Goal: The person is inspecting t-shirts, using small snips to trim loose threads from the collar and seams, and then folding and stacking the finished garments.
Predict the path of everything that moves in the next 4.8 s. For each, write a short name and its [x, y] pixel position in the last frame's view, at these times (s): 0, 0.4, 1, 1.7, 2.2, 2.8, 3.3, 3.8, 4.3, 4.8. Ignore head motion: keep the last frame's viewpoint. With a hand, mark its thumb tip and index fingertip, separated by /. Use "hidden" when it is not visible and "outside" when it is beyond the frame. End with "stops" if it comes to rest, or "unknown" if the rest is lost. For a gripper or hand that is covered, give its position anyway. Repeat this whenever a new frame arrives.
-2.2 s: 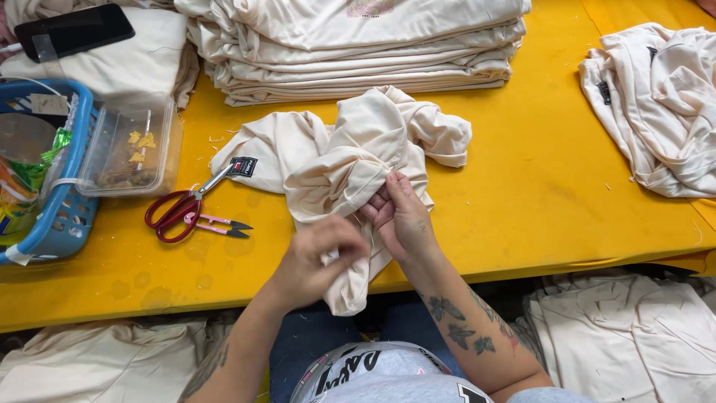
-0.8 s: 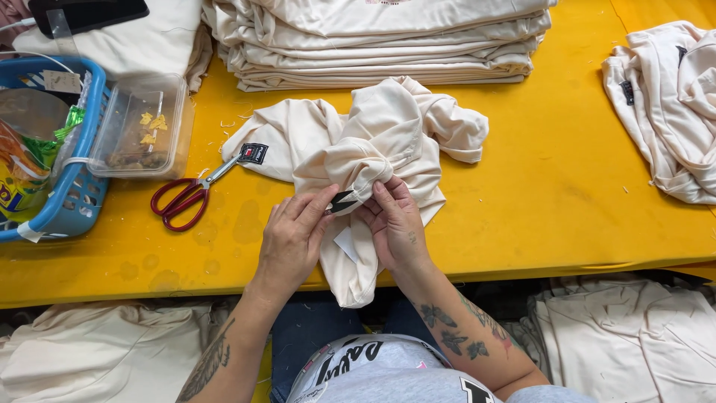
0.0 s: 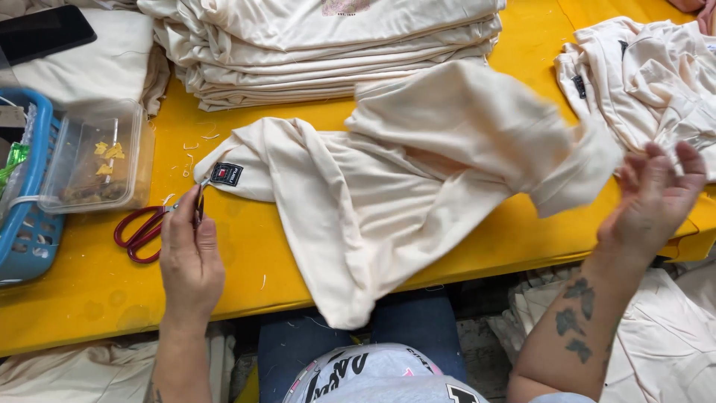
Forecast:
cream FUBU t-shirt: [392, 185] [381, 185] [356, 205] [357, 217] [358, 226] [362, 244] [365, 239] [364, 228] [366, 246] [352, 260]
pink thread snips: [199, 206] [273, 247] [244, 289] hidden hidden [317, 160] [306, 149] [292, 141] [306, 146] [377, 206]
left hand: [208, 223]/[195, 192] [283, 236]/[284, 220] [257, 278]/[305, 279] unknown
right hand: [653, 156]/[669, 147] [500, 128]/[519, 123] [337, 262]/[309, 243] unknown

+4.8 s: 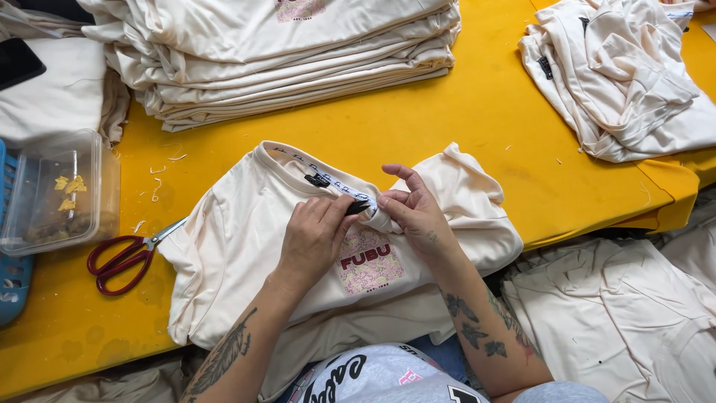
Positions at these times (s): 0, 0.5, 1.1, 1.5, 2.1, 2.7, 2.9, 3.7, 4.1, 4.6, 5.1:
cream FUBU t-shirt: [336, 263] [336, 256] [323, 249] [325, 253] [316, 250] [311, 251] [311, 249] [317, 253] [315, 256] [348, 249] [356, 245]
pink thread snips: [351, 207] [294, 185] [315, 243] [401, 285] [421, 266] [461, 263] [470, 260] hidden hidden hidden [180, 307]
left hand: [358, 217]/[354, 195] [302, 192]/[298, 172] [339, 250]/[339, 227] [419, 299]/[416, 270] [417, 280]/[420, 267] [460, 270]/[465, 251] [469, 266]/[475, 248] [406, 228]/[409, 219] [385, 239]/[392, 226] [161, 273]/[150, 261] [191, 305]/[191, 282]
right hand: [384, 201]/[390, 170] [435, 173]/[457, 146] [466, 224]/[476, 210] [500, 225]/[492, 234] [483, 254]/[492, 244] [486, 259]/[512, 229] [487, 260]/[511, 228] [472, 299]/[475, 256] [460, 290]/[465, 261] [463, 213]/[481, 189] [201, 258]/[207, 257]

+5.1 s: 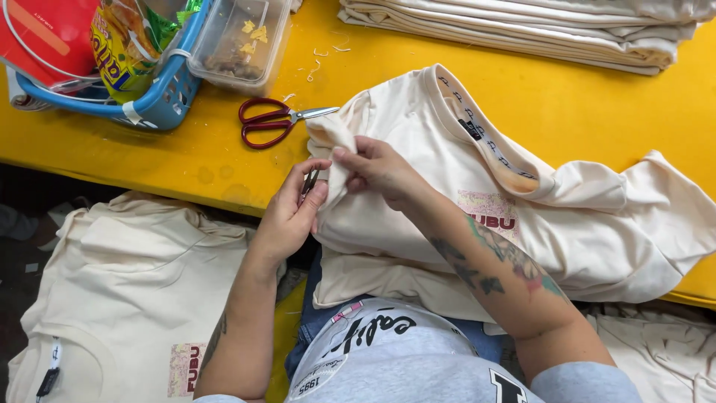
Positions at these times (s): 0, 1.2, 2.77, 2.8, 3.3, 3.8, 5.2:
cream FUBU t-shirt: [481, 207] [508, 214] [496, 212] [496, 212] [496, 233] [524, 198] [510, 90]
pink thread snips: [308, 185] [348, 199] [309, 128] [307, 126] [280, 110] stops
left hand: [320, 188]/[326, 167] [358, 212]/[357, 173] [330, 141]/[316, 100] [330, 150]/[316, 116] [336, 274]/[326, 282] outside [304, 49]/[314, 41]
right hand: [338, 151]/[336, 154] [406, 201]/[423, 165] [587, 207]/[628, 192] [623, 221]/[666, 211] [674, 319]/[652, 301] unknown

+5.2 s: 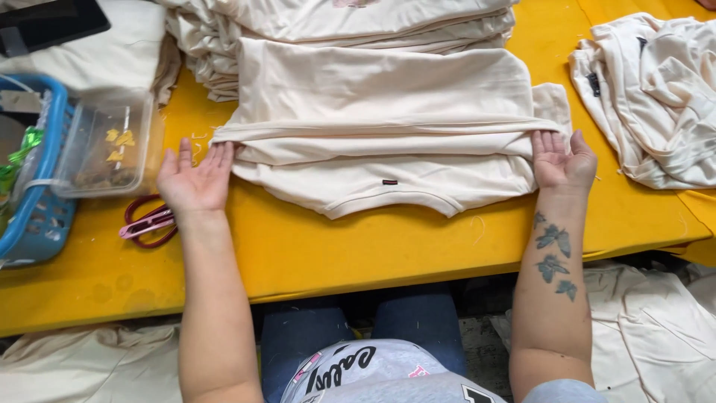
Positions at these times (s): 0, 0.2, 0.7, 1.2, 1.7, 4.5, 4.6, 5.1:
cream FUBU t-shirt: [386, 129] [385, 129] [375, 130] [384, 128] [401, 149] hidden hidden hidden
yellow corn chips: [119, 142] [119, 142] [119, 142] [119, 142] [119, 142] [119, 142] [119, 142] [104, 152]
left hand: [174, 149]/[185, 136] [159, 150]/[176, 134] [146, 158]/[171, 146] [149, 161]/[172, 149] [120, 187]/[178, 172] [251, 245]/[255, 228] [230, 217]/[233, 203] [98, 148]/[102, 120]
right hand: [580, 130]/[568, 125] [592, 127]/[578, 136] [591, 139]/[580, 137] [611, 135]/[597, 142] [671, 199]/[654, 169] outside outside [481, 231]/[483, 227]

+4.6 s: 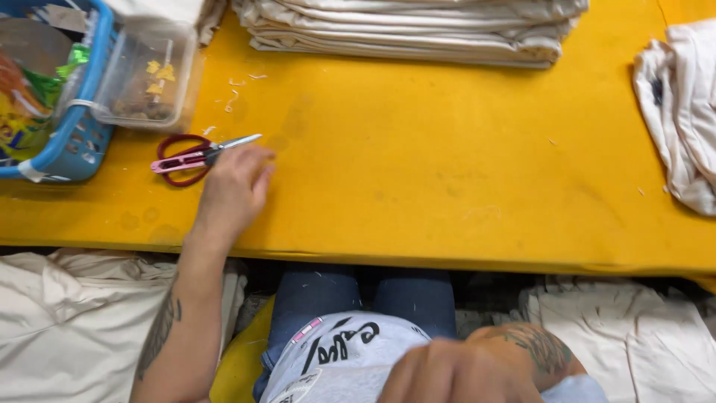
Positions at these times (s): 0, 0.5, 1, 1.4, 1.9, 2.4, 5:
yellow corn chips: [159, 75] [147, 84] [138, 92] [146, 92] [144, 93] [142, 95] hidden
left hand: [270, 169]/[275, 156] [152, 82]/[158, 54] [128, 95]/[142, 88] [154, 102]/[154, 88] [140, 91]/[146, 86] [136, 101]/[147, 91] outside
right hand: [423, 394]/[411, 397] [515, 220]/[518, 217] [518, 213]/[519, 217] [520, 212]/[521, 216] [518, 211]/[519, 217] [518, 210]/[519, 215] [294, 194]/[285, 188]

